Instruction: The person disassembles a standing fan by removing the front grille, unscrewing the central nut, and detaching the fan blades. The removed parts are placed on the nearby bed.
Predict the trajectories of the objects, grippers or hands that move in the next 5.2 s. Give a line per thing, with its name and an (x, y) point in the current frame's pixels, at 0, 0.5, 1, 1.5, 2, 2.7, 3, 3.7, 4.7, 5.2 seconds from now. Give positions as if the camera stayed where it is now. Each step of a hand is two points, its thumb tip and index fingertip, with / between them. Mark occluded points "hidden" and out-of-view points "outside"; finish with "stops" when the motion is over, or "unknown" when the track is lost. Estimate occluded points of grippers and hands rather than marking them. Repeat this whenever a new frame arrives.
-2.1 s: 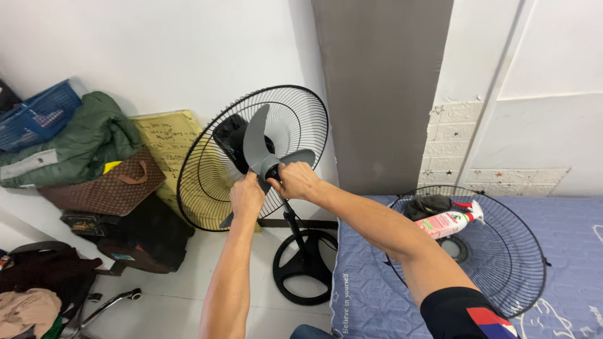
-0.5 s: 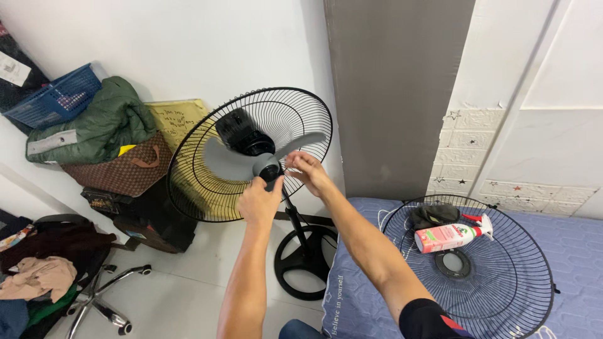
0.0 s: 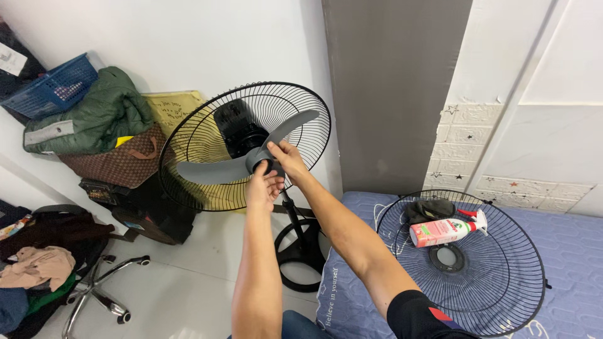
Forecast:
left hand: (264, 161)/(276, 173) (265, 162)/(279, 174) (261, 168)/(279, 175) (267, 161)/(280, 173) (263, 162)/(279, 171) (272, 158)/(271, 174) (275, 158)/(271, 173) (276, 161)/(268, 174) (259, 178)/(264, 194) (248, 181)/(243, 183)
right hand: (270, 145)/(267, 148) (270, 145)/(269, 151) (269, 148)/(267, 148) (270, 145)/(266, 148) (267, 144)/(264, 148) (265, 145)/(264, 148) (263, 144)/(263, 147) (257, 140)/(268, 153) (287, 136)/(291, 138) (258, 167)/(277, 182)

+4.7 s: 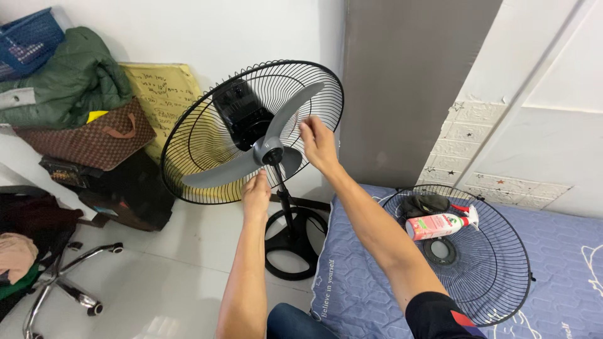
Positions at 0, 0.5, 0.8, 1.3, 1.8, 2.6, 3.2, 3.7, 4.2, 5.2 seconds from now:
left hand: (262, 169)/(266, 186) (250, 171)/(244, 173) (249, 169)/(243, 162) (251, 152)/(260, 153) (254, 146)/(257, 167) (253, 144)/(258, 166) (254, 144)/(259, 155) (256, 142)/(263, 161) (252, 143)/(260, 167) (251, 149)/(259, 150)
right hand: (300, 125)/(301, 127) (267, 157)/(284, 174) (263, 159)/(284, 173) (264, 159)/(287, 174) (266, 163)/(286, 164) (264, 164)/(285, 166) (264, 160)/(288, 155) (272, 151)/(283, 159) (264, 163)/(284, 156) (271, 166)/(288, 152)

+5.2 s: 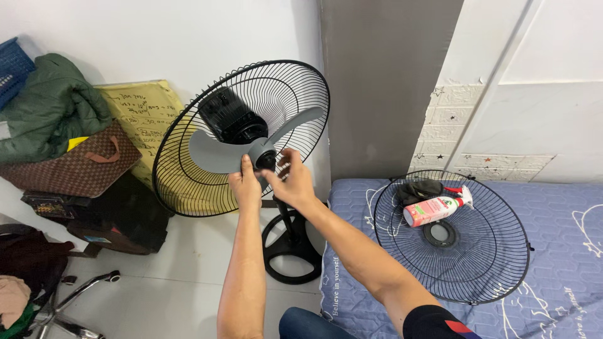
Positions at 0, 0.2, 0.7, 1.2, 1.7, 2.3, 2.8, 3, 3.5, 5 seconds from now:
left hand: (245, 157)/(253, 157) (243, 158)/(254, 159) (242, 157)/(254, 160) (241, 160)/(252, 162) (241, 161)/(252, 161) (242, 158)/(253, 160) (240, 160)/(249, 158) (241, 162)/(252, 161) (256, 172)/(244, 169) (267, 184)/(257, 169)
right hand: (267, 171)/(283, 156) (267, 166)/(278, 164) (272, 174)/(279, 169) (266, 179)/(281, 156) (272, 165)/(277, 167) (267, 172)/(273, 168) (270, 180)/(273, 169) (270, 179)/(276, 160) (271, 175)/(272, 162) (270, 179)/(271, 163)

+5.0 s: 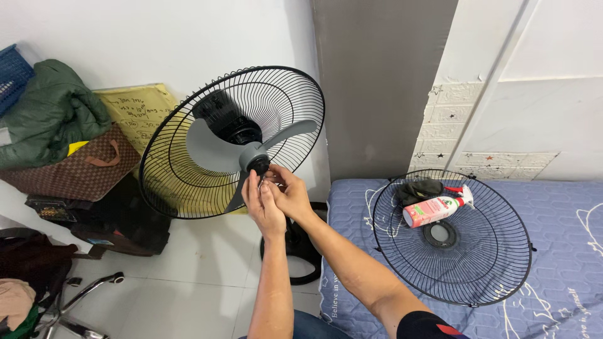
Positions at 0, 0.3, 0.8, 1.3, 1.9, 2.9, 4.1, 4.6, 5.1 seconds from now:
right hand: (267, 182)/(268, 166) (264, 185)/(268, 162) (263, 186)/(268, 163) (264, 185)/(267, 164) (264, 184)/(269, 163) (266, 181)/(270, 159) (262, 167)/(270, 171) (266, 160)/(267, 182) (267, 159)/(267, 181)

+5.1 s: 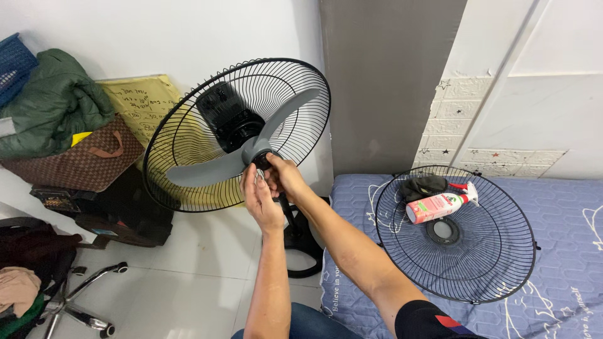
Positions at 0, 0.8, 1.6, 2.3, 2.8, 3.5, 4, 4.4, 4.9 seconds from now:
left hand: (261, 181)/(254, 166) (250, 187)/(244, 168) (243, 184)/(247, 164) (243, 183)/(246, 164) (249, 179)/(250, 162) (265, 172)/(254, 159) (264, 173)/(255, 157) (265, 173)/(258, 158) (270, 186)/(257, 168)
right hand: (270, 153)/(269, 176) (254, 169)/(274, 164) (256, 165)/(273, 165) (261, 164)/(275, 173) (270, 153)/(269, 172) (271, 169)/(274, 151) (268, 169)/(272, 153) (267, 170)/(272, 156) (275, 169)/(270, 153)

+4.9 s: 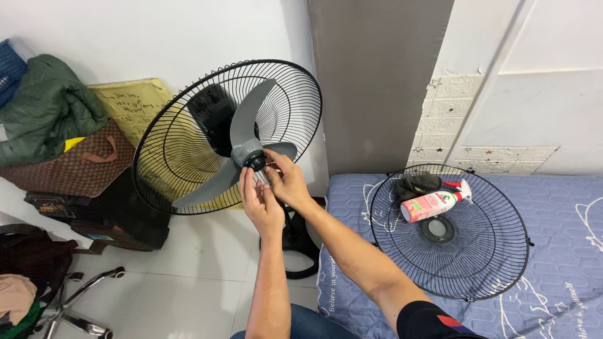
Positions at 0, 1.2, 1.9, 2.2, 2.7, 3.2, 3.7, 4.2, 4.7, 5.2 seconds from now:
left hand: (265, 186)/(251, 169) (259, 193)/(233, 180) (255, 185)/(241, 170) (257, 182)/(245, 166) (260, 187)/(241, 169) (252, 177)/(243, 162) (243, 179)/(240, 162) (243, 177)/(244, 162) stops
right hand: (270, 169)/(265, 153) (264, 172)/(265, 144) (257, 168)/(270, 148) (266, 159)/(267, 158) (256, 163)/(260, 174) (266, 153)/(259, 174) (250, 171)/(263, 154) (259, 159)/(269, 162) (253, 161)/(266, 168) (268, 150)/(265, 173)

